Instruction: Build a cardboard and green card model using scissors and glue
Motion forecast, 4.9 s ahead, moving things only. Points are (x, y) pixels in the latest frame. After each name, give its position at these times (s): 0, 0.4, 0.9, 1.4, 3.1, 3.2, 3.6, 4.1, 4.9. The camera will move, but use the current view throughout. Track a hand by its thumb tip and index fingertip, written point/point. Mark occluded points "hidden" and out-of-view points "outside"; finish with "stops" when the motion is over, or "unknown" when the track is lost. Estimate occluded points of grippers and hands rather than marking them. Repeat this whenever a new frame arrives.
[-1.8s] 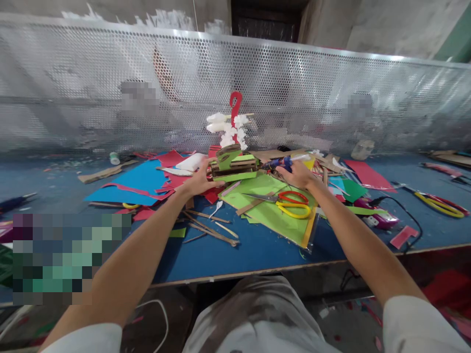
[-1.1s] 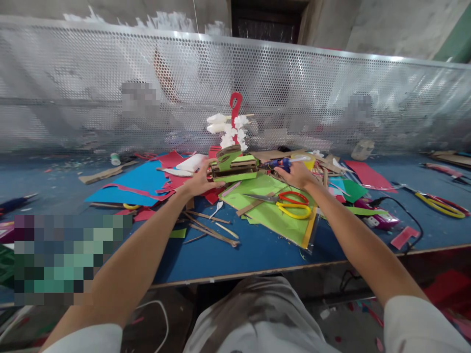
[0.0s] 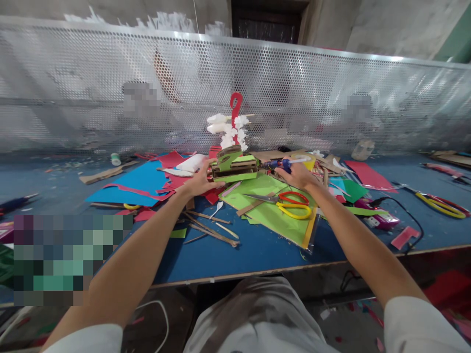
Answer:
green card and cardboard model: (233, 165) (233, 166) (234, 166) (236, 167) hidden (257, 159) stops
blue hot glue gun: (280, 165) (279, 165) (280, 166) (282, 164) (265, 176) stops
right hand: (275, 169)/(281, 170) (274, 168)/(279, 170) (274, 170)/(286, 177) (277, 167)/(284, 168) (257, 180)/(260, 176) stops

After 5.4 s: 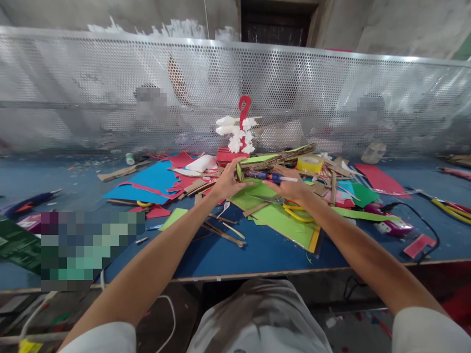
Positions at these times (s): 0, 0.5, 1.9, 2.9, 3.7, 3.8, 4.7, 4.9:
green card and cardboard model: (265, 162) hidden (248, 160) hidden (235, 146) (235, 146) (241, 151) (244, 152)
blue hot glue gun: (272, 177) (283, 172) (295, 162) (296, 163) (289, 166) (288, 169) (284, 180) (284, 180)
right hand: (262, 181)/(267, 178) (274, 174)/(280, 175) (289, 164)/(296, 170) (290, 164)/(298, 173) (284, 178)/(294, 179) (283, 179)/(295, 181) (259, 212)/(259, 210) (258, 207)/(257, 206)

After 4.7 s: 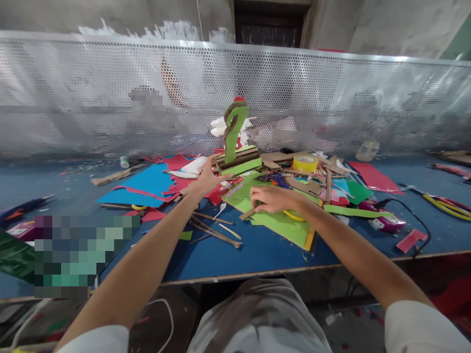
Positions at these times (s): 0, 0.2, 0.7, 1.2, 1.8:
green card and cardboard model: (236, 152) (239, 153) (249, 159) (260, 161) (260, 162)
narrow brown cardboard strip: (250, 212) (256, 201) (259, 174) (251, 175) (251, 175)
left hand: (232, 176)/(221, 156) (234, 177)/(224, 156) (241, 181)/(234, 158) (249, 185)/(244, 159) (250, 186)/(245, 159)
right hand: (255, 212)/(255, 211) (253, 207)/(253, 206) (265, 174)/(261, 172) (260, 176)/(254, 175) (261, 175)/(255, 174)

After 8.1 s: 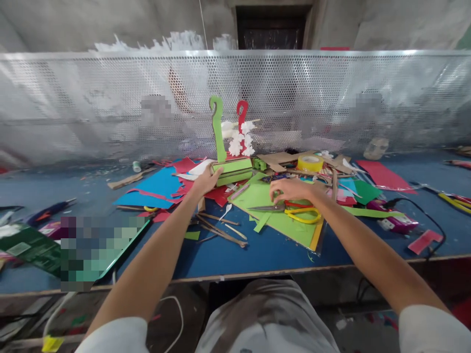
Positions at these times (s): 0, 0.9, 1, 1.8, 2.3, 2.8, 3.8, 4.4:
green card strip: (262, 222) (264, 203) (266, 203) (264, 202) (261, 181) (259, 176) (259, 171) (261, 182)
right hand: (273, 203)/(272, 203) (278, 198)/(276, 200) (278, 198)/(276, 200) (271, 200)/(272, 197) (271, 186)/(271, 186) (276, 176)/(276, 174) (278, 167)/(281, 161) (270, 170)/(272, 161)

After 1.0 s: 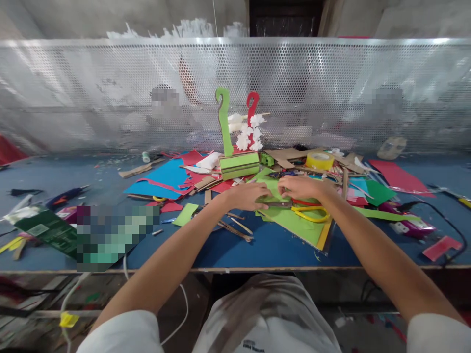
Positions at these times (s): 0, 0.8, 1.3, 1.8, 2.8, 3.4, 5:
green card strip: (273, 199) (271, 198) (269, 177) (268, 171) (268, 166) (270, 177) (244, 176)
left hand: (269, 208)/(270, 200) (263, 200)/(264, 198) (261, 183)/(259, 185) (251, 173)/(245, 173) (249, 174)/(241, 168) (259, 174)/(262, 181) (248, 163)/(245, 163)
right hand: (285, 195)/(283, 197) (278, 197)/(279, 194) (279, 182)/(279, 182) (285, 172)/(285, 171) (288, 163)/(291, 157) (279, 165)/(281, 157) (307, 213)/(291, 204)

